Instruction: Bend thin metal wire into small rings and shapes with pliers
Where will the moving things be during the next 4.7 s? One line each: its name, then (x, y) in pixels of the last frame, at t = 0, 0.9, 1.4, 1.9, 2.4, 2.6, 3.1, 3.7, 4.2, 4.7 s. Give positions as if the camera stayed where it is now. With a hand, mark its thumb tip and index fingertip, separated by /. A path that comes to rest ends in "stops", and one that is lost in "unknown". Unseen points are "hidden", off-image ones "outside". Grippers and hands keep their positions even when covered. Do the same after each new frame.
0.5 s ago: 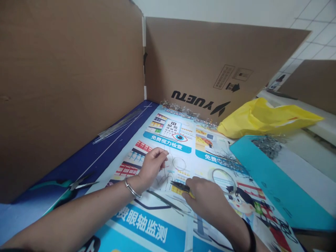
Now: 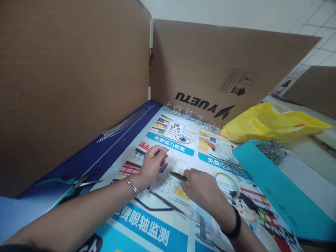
yellow-and-black pliers: (184, 179) (183, 191) (190, 182) (188, 179) (187, 179) (188, 176) (191, 176) (193, 182) (192, 180) (191, 180)
thin bent metal wire piece: (168, 161) (168, 163) (168, 162) (168, 163) (169, 162) (171, 162) (177, 167) (180, 172) (177, 169) (177, 171)
left hand: (167, 149)/(166, 156) (167, 151)/(165, 158) (166, 152)/(164, 160) (168, 153)/(166, 160) (168, 153)/(166, 161) (170, 155)/(168, 162) (177, 163)/(175, 170) (180, 171)/(177, 177) (179, 166)/(174, 172) (177, 167)/(175, 172)
right hand: (186, 182)/(187, 182) (186, 193)/(188, 194) (190, 184)/(192, 184) (191, 181)/(192, 182) (191, 182)/(192, 184) (194, 178)/(194, 183) (194, 179)/(195, 180) (192, 183)/(193, 186) (193, 180)/(195, 183) (194, 181)/(195, 183)

